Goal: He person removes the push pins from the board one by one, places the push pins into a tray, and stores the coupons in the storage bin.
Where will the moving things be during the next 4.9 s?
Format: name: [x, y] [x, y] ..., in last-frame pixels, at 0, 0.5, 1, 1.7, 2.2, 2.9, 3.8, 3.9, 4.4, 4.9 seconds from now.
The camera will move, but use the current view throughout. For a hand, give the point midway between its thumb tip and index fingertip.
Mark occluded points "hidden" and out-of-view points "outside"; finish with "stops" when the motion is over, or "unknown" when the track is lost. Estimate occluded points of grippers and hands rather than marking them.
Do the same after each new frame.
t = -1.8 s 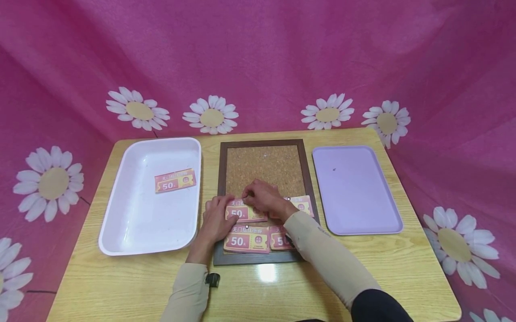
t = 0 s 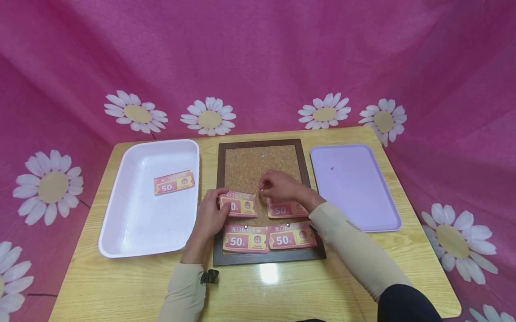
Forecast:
pink and yellow coupon stack: [238, 205] [235, 201] [225, 195] [212, 187] [198, 182] [172, 179] [164, 179] [164, 179] [165, 184] [165, 188]
small metal push pin: [260, 193] [264, 192] [272, 188] [286, 184] [301, 181] [327, 185] [333, 190] stops
left hand: [233, 194] [231, 191] [220, 187] [208, 180] [194, 173] [165, 171] [156, 170] [156, 170] [158, 175] [158, 178]
right hand: [265, 191] [268, 190] [276, 186] [291, 181] [304, 180] [328, 183] [333, 186] stops

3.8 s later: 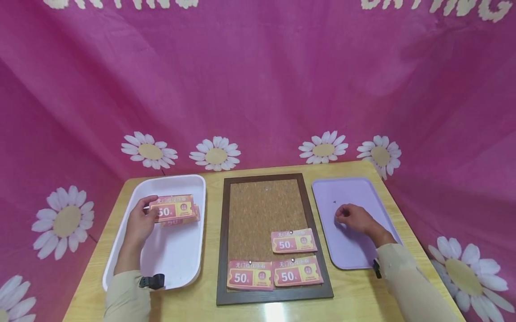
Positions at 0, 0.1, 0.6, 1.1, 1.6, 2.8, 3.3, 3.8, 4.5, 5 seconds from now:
pink and yellow coupon stack: [172, 208] [171, 209] [172, 214] [172, 218] stops
left hand: [164, 200] [164, 200] [166, 205] [165, 208] [167, 209] [169, 213] [170, 213] [171, 210] [173, 208] [179, 210]

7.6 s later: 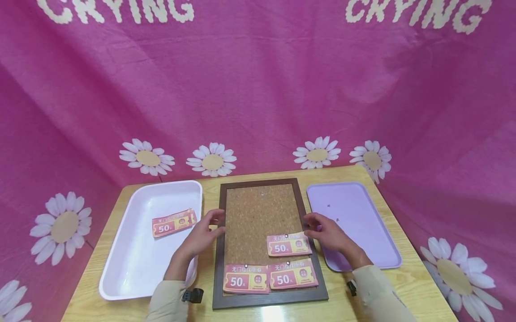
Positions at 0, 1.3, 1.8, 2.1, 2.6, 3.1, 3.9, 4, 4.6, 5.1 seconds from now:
left hand: [230, 216] [257, 230] [266, 233] [272, 234] [277, 239] stops
right hand: [305, 222] [296, 227] [292, 229] stops

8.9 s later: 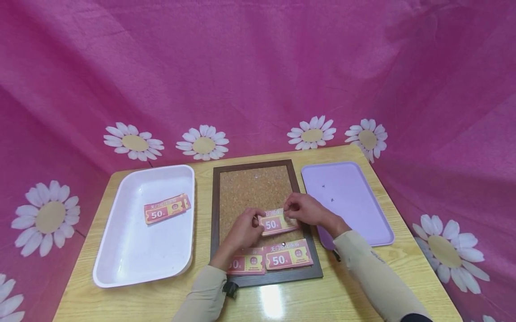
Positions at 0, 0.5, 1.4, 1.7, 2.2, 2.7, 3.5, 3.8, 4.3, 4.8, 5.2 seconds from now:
pink and yellow coupon stack: [278, 222] [271, 218] [256, 209] [250, 206] [241, 202] [228, 199] [213, 195] [207, 194] [199, 195] [191, 195] [185, 196]
small metal push pin: [285, 212] [291, 207] [304, 202] [307, 202] [310, 202] [311, 202] [314, 204] [313, 205] [315, 207] stops
left hand: [267, 219] [261, 216] [246, 207] [240, 204] [231, 199] [218, 196] [202, 193] [196, 193] [187, 194] [179, 194] [174, 195]
right hand: [287, 211] [293, 204] [306, 200] [307, 199] [310, 199] [312, 200] [314, 202] stops

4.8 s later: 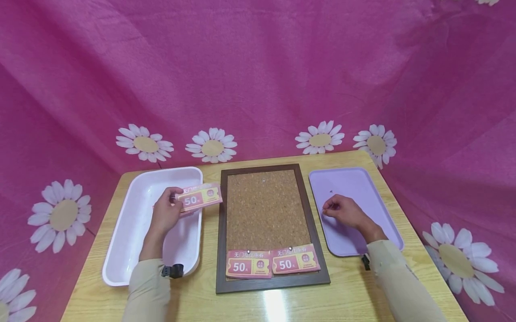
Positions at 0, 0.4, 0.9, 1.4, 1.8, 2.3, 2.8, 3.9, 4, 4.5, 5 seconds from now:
pink and yellow coupon stack: [199, 197] [193, 197] [186, 199] [179, 200] [176, 200] [175, 203] [176, 207] stops
small metal push pin: [323, 211] [324, 212] [327, 214] [328, 213] [330, 213] [332, 212] [336, 212] [337, 211] [337, 211] hidden hidden
left hand: [187, 195] [183, 196] [175, 197] [168, 199] [165, 200] [165, 203] [167, 206] [167, 207] [166, 207] [169, 203] [174, 202]
right hand: [324, 209] [325, 209] [328, 210] [330, 211] [331, 210] [333, 210] [337, 210] stops

